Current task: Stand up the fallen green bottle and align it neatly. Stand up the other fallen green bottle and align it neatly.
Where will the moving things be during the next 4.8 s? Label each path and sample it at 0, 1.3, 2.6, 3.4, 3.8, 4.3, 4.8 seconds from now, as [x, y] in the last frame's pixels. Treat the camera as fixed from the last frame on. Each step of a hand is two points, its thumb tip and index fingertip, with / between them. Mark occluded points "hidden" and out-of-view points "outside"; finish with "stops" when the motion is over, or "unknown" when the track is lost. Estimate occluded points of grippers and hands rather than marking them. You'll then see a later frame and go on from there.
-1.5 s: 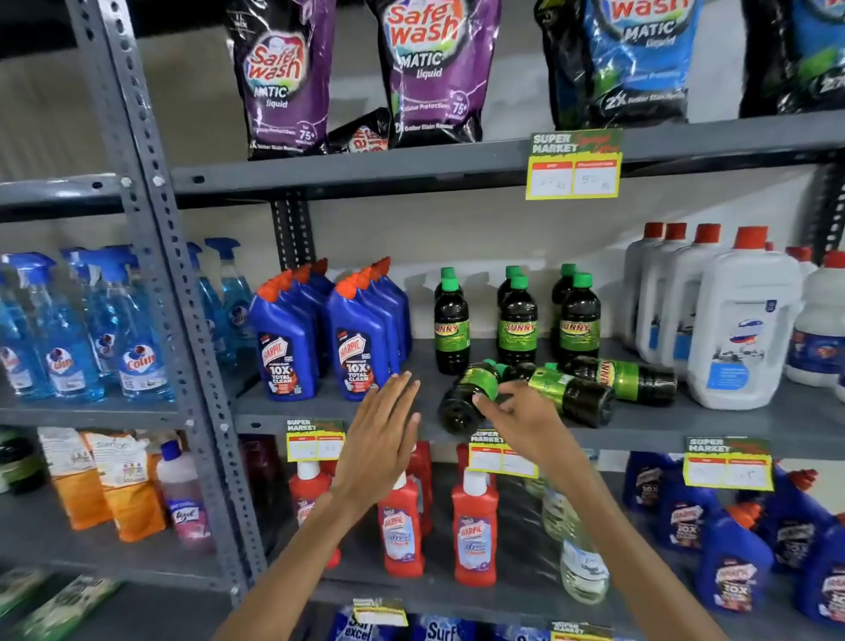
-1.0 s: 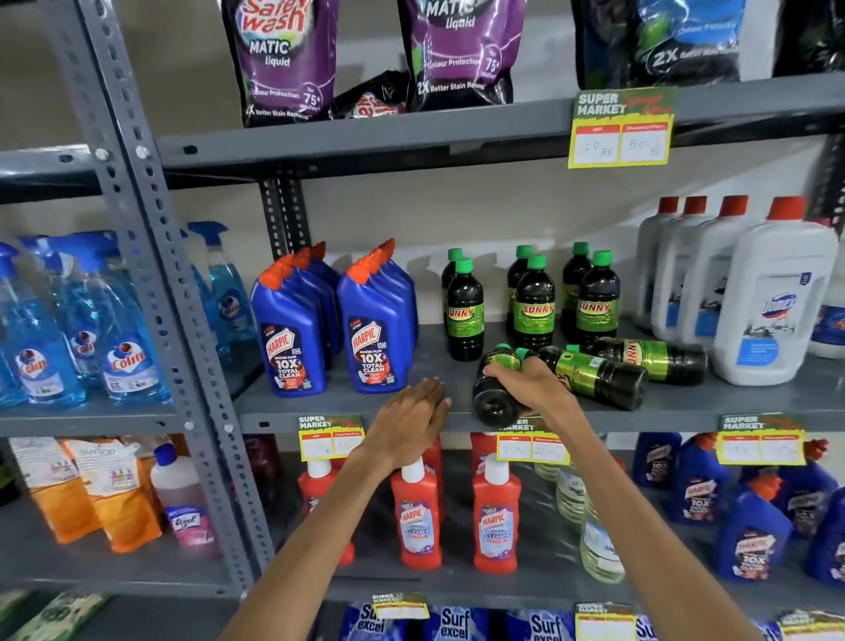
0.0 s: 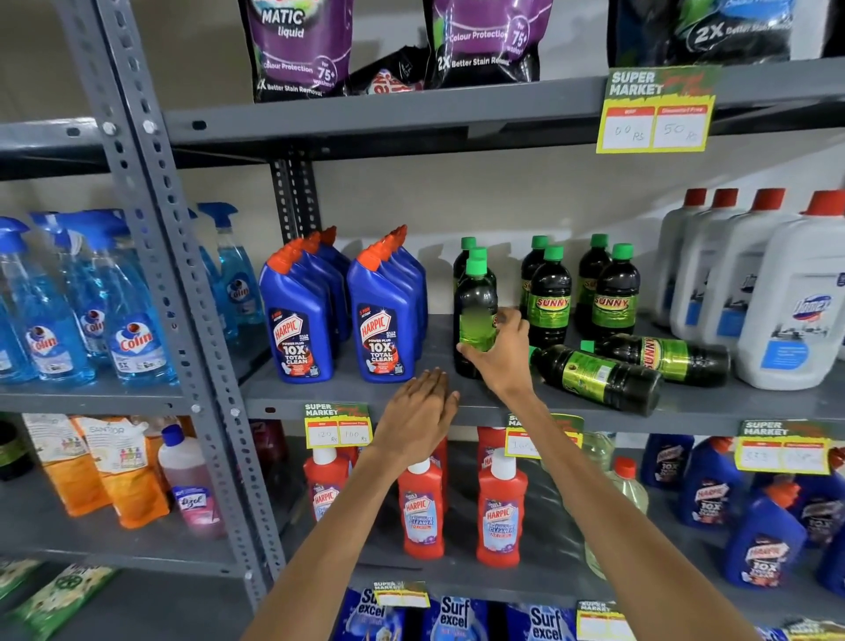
dark Sunny bottle with green cap and label: [598, 377] [598, 377] [581, 337] [563, 323] stops
right hand: [457, 350]/[496, 315] [464, 370]/[498, 340] [566, 345]/[589, 325] [540, 339]/[585, 312] [566, 362]/[564, 331] [582, 364]/[573, 331] [581, 367]/[570, 335]

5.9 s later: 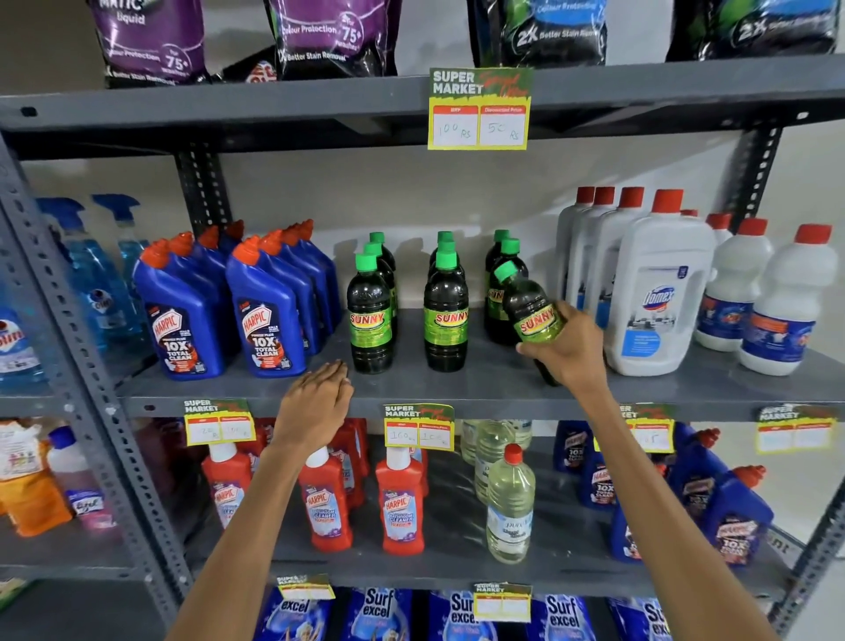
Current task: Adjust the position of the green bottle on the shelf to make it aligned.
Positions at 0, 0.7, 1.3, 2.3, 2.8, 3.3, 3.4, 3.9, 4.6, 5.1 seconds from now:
dark Sunny bottle with green cap and label: [533, 320] [522, 312] [520, 312] stops
left hand: [345, 381]/[342, 365] [346, 382]/[343, 368] [427, 372]/[417, 340] [473, 362]/[440, 344] [470, 361]/[439, 340] [462, 364]/[439, 342] [463, 364]/[440, 343] [463, 365]/[438, 344] [412, 379]/[380, 347] [387, 365]/[359, 344]
right hand: [513, 351]/[543, 314] [497, 351]/[541, 326] [499, 361]/[534, 334] [503, 364]/[532, 340] [500, 359]/[529, 339] [500, 360]/[530, 338] [499, 360]/[529, 340] [500, 361]/[529, 344] [487, 367]/[505, 347] [428, 361]/[461, 343]

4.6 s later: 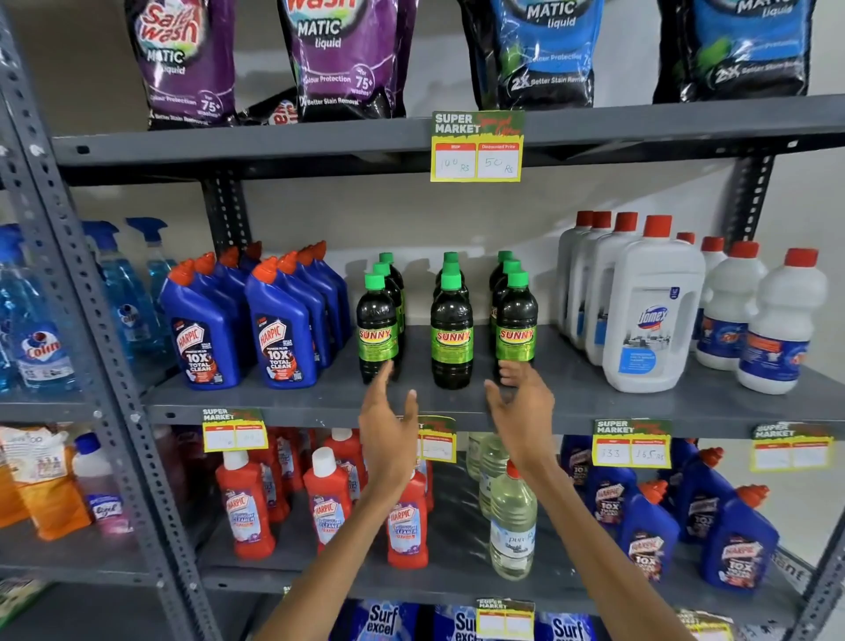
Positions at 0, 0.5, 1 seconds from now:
left hand: [416, 391]/[386, 361] [393, 378]/[368, 358] [391, 378]/[367, 359]
right hand: [487, 382]/[505, 362] [432, 375]/[464, 359] [431, 375]/[464, 359]

